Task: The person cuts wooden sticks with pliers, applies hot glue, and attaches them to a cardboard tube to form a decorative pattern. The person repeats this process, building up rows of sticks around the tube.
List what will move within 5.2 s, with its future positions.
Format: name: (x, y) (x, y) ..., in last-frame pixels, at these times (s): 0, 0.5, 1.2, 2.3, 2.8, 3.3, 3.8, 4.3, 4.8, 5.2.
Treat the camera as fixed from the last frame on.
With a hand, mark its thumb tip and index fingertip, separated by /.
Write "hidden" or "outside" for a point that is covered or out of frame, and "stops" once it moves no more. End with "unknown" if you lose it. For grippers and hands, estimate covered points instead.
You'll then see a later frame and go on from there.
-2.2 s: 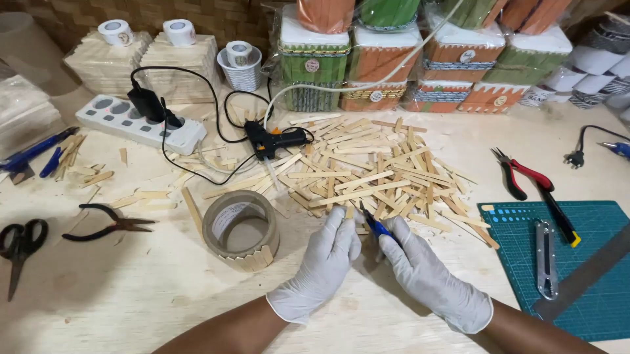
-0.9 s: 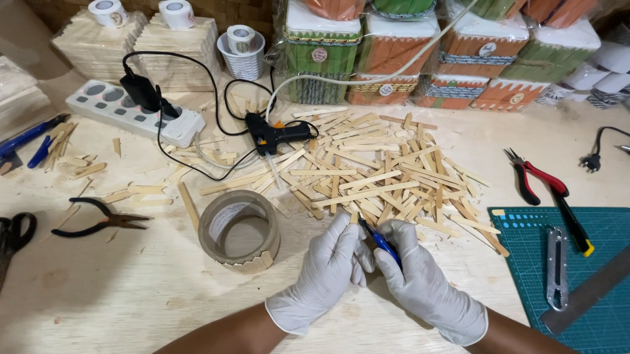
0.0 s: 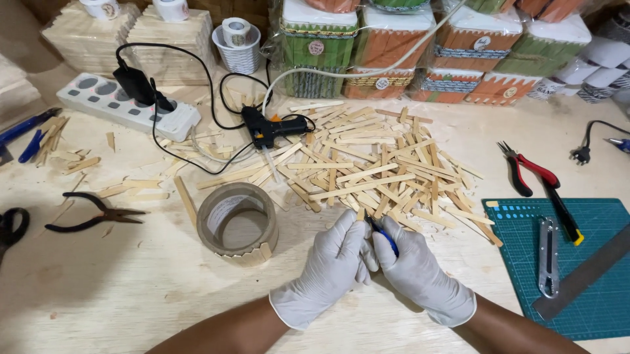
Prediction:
blue-handled cutting pliers: (384, 235) (381, 235) (391, 240) (386, 246) (386, 245) (389, 247) (383, 245) (378, 242) (379, 243) (383, 244)
pointed wooden craft stick: (360, 214) (362, 219) (369, 227) (365, 224) (366, 223) (369, 229) (362, 223) (363, 225) (364, 228) (366, 229)
left hand: (363, 226)/(372, 232) (364, 229)/(366, 244) (369, 239)/(367, 255) (366, 234)/(365, 249) (367, 234)/(366, 248) (371, 240)/(366, 254) (363, 234)/(365, 247) (364, 237)/(362, 249) (367, 240)/(365, 252) (369, 239)/(361, 258)
right hand: (376, 237)/(378, 238) (377, 247)/(368, 240) (375, 236)/(380, 250) (382, 250)/(387, 252) (381, 251)/(378, 222) (378, 248)/(385, 256) (378, 249)/(382, 236) (382, 249)/(386, 245) (381, 249)/(388, 249) (377, 248)/(375, 234)

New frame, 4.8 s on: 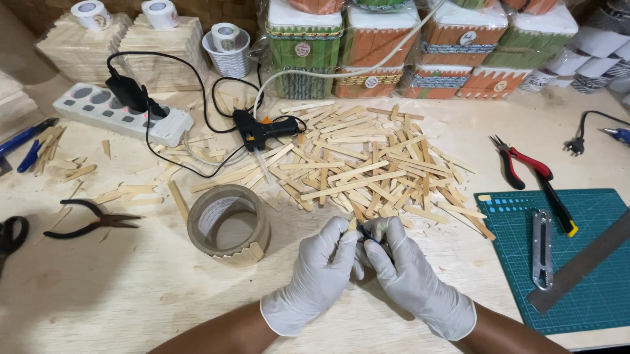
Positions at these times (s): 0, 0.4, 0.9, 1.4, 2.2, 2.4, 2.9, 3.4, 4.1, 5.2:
blue-handled cutting pliers: (370, 239) (375, 240) (386, 227) (374, 248) (375, 256) (367, 251) (382, 261) stops
black hot glue gun: (260, 129) (260, 129) (260, 129) (260, 129) (260, 129) (260, 129) (260, 129) (252, 130) (389, 181) (357, 200)
pointed wooden craft stick: (352, 224) (355, 226) (356, 224) (328, 225) (359, 216) (351, 217) (344, 221) (331, 215) (319, 203) (308, 197)
left hand: (355, 236)/(354, 248) (358, 235)/(350, 254) (356, 233)/(359, 247) (321, 201)/(351, 210) (359, 225)/(354, 212) (363, 234)/(352, 216) (357, 239)/(351, 221) (341, 224)/(336, 214) (321, 213)/(330, 211) (321, 218)/(322, 222)
right hand: (370, 244)/(377, 244) (367, 244)/(366, 231) (373, 226)/(375, 237) (361, 253)/(378, 227) (365, 240)/(370, 253) (366, 234)/(380, 243) (330, 152)/(331, 146) (274, 145)/(251, 118) (381, 201)/(366, 185) (354, 210)/(361, 191)

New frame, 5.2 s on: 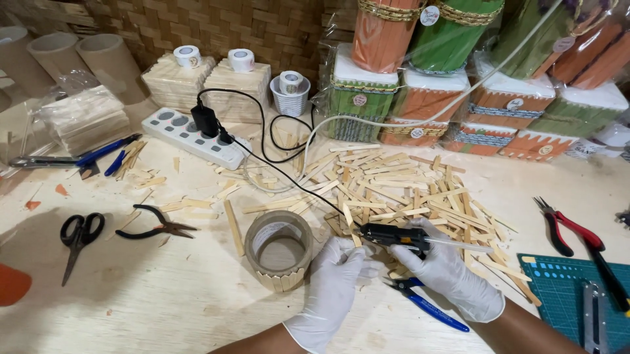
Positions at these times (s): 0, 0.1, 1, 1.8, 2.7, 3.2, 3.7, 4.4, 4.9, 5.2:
black hot glue gun: (396, 237) (396, 237) (396, 235) (390, 237) (425, 110) (432, 119) (472, 81) (368, 135) (347, 129) (319, 143)
pointed wooden craft stick: (351, 227) (352, 227) (351, 226) (351, 226) (360, 230) (406, 266) (412, 296) (409, 285) stops
left hand: (362, 249)/(362, 253) (361, 249)/(362, 253) (362, 249)/(362, 254) (362, 251)/(360, 253) (367, 258)/(370, 260) (393, 290)/(397, 296) (395, 316)/(404, 315) (392, 309)/(401, 306) stops
right hand: (393, 247)/(401, 229) (394, 247)/(399, 230) (394, 245)/(394, 234) (393, 237)/(384, 244) (432, 126)/(404, 107) (449, 128)/(408, 129) (465, 109)/(453, 83) (391, 136)/(385, 121) (353, 143)/(339, 141) (326, 146)/(318, 149)

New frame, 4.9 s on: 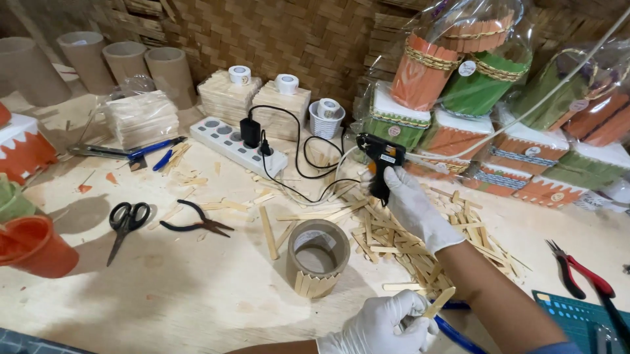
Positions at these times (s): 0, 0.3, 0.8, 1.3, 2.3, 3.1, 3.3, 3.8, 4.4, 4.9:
black hot glue gun: (382, 157) (350, 167) (342, 173) stops
cardboard tube with glued sticks: (318, 258) (318, 258) (318, 258) (318, 258) (318, 258) (319, 251) (324, 251) (372, 266) stops
pointed wooden craft stick: (439, 303) (436, 303) (431, 294) (418, 276) (427, 272) (447, 273) (434, 275) (405, 286) (387, 274) (383, 276)
left hand: (421, 326)/(423, 324) (420, 323)/(426, 322) (415, 313)/(424, 314) (413, 300)/(413, 300) (416, 296)/(403, 285) (333, 303)/(328, 255) (341, 289)/(334, 255) (388, 285)/(381, 254) (385, 287)/(380, 273) (381, 277)/(357, 283)
right hand: (387, 170)/(372, 167) (357, 170)/(349, 173) (359, 173)/(361, 175) (432, 223)/(425, 228) (423, 298)/(423, 307) (447, 297)/(447, 288) (427, 300)/(431, 288) (414, 306)/(427, 295) (400, 292)/(411, 282) (392, 300)/(405, 287)

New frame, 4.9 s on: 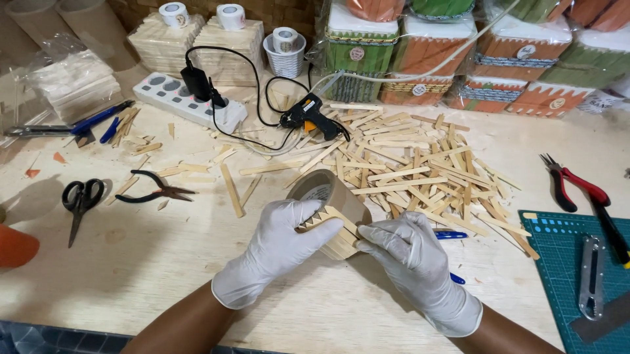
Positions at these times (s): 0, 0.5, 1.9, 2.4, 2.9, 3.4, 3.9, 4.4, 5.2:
cardboard tube with glued sticks: (330, 213) (328, 215) (324, 216) (325, 216) (326, 216) (321, 212) (327, 218) (331, 227) (345, 235)
pointed wooden craft stick: (343, 220) (338, 224) (335, 224) (335, 223) (335, 223) (334, 223) (328, 216) (342, 245) (360, 268)
left hand: (340, 222)/(316, 232) (335, 222)/(335, 216) (332, 222)/(334, 213) (332, 221)/(332, 214) (332, 221)/(332, 218) (333, 220)/(319, 231) (321, 206)/(320, 207) (342, 238)/(332, 242) (355, 268)/(323, 264)
right hand: (356, 242)/(365, 229) (353, 243)/(357, 235) (366, 239)/(356, 236) (365, 243)/(356, 233) (364, 247)/(358, 237) (357, 247)/(356, 233) (368, 251)/(374, 230) (354, 259)/(386, 251) (382, 268)/(394, 250)

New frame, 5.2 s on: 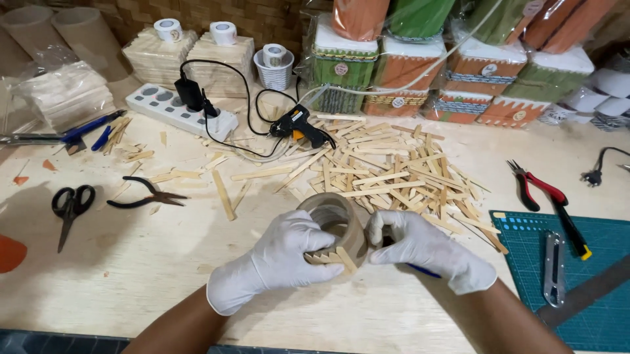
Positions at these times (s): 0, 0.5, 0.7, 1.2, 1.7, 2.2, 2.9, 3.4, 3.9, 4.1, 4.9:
cardboard tube with glued sticks: (332, 231) (291, 252) (302, 254) (345, 249) stops
pointed wooden craft stick: (346, 260) (312, 286) (320, 286) hidden hidden hidden hidden hidden hidden hidden hidden
short wooden stick piece: hidden hidden hidden hidden hidden hidden hidden hidden (385, 288) (386, 307) (380, 299)
left hand: (341, 260)/(312, 257) (315, 289)/(306, 270) (326, 295)/(317, 282) (308, 164)/(303, 156) (294, 161)/(295, 156) (296, 194)/(298, 198) (311, 192)/(308, 194) (309, 181)/(306, 181) (375, 284)/(382, 271) (383, 305)/(387, 291) (331, 293)/(346, 270)
right hand: (366, 261)/(377, 244) (402, 213)/(399, 217) (396, 214)/(396, 213) (408, 203)/(411, 201) (393, 196)/(401, 186) (394, 198)/(400, 192) (389, 194)/(395, 196) (404, 187)/(409, 186) (413, 309)/(402, 298) (397, 315)/(399, 307) (383, 305)/(390, 297)

